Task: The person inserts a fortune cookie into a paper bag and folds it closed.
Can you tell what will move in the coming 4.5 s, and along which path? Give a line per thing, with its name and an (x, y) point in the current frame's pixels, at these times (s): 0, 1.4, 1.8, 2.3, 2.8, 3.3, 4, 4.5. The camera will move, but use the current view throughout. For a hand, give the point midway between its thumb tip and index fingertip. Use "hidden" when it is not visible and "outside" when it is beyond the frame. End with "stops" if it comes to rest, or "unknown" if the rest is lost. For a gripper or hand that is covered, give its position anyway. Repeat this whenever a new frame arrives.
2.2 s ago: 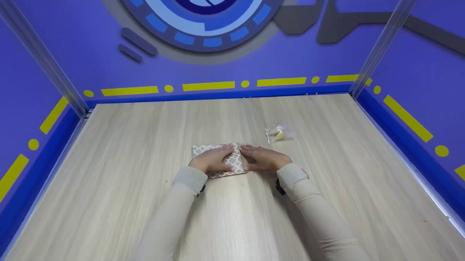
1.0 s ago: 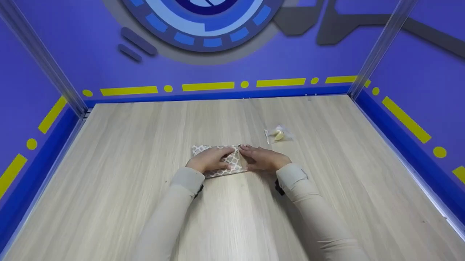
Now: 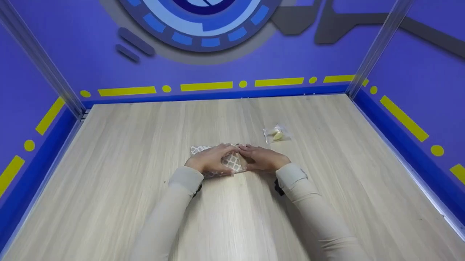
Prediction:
right hand: (242, 161) (245, 160) (247, 160) (254, 157) (269, 154) (282, 158) (286, 166) (285, 163)

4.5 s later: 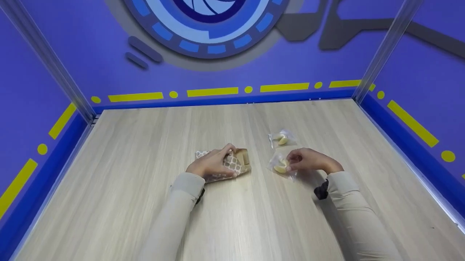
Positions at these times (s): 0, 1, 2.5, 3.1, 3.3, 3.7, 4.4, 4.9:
wrapped fortune cookie: (281, 167) (276, 155) (260, 153) (254, 158) (251, 160) (248, 160) (245, 160) (243, 160)
right hand: (290, 168) (283, 156) (270, 147) (264, 151) (261, 152) (258, 154) (254, 156) (251, 156)

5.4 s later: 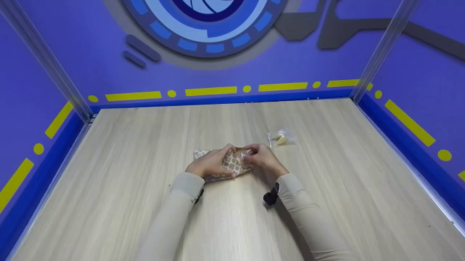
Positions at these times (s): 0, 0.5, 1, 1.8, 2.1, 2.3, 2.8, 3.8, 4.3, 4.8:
right hand: (246, 158) (245, 157) (247, 157) (244, 158) (243, 158) (242, 159) (240, 159) (248, 144) (243, 144) (238, 151)

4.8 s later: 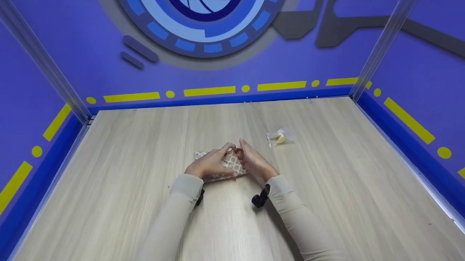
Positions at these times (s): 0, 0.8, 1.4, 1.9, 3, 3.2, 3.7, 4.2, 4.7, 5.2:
right hand: (237, 151) (246, 146) (257, 140) (272, 134) (293, 135) (293, 135) (297, 135) (294, 140) (290, 142) (290, 143)

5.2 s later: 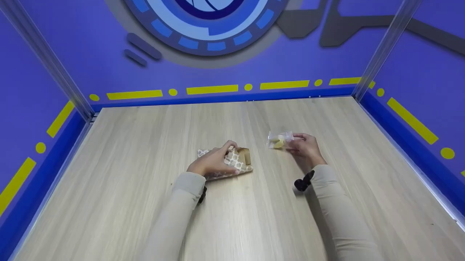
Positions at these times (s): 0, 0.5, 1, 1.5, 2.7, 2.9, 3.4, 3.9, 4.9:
wrapped fortune cookie: (280, 142) (278, 142) (273, 143) (266, 143) (256, 153) (253, 156) (250, 158) (247, 158) (244, 157)
right hand: (293, 142) (292, 143) (287, 143) (280, 142) (268, 151) (267, 153) (262, 155) (258, 155) (251, 156)

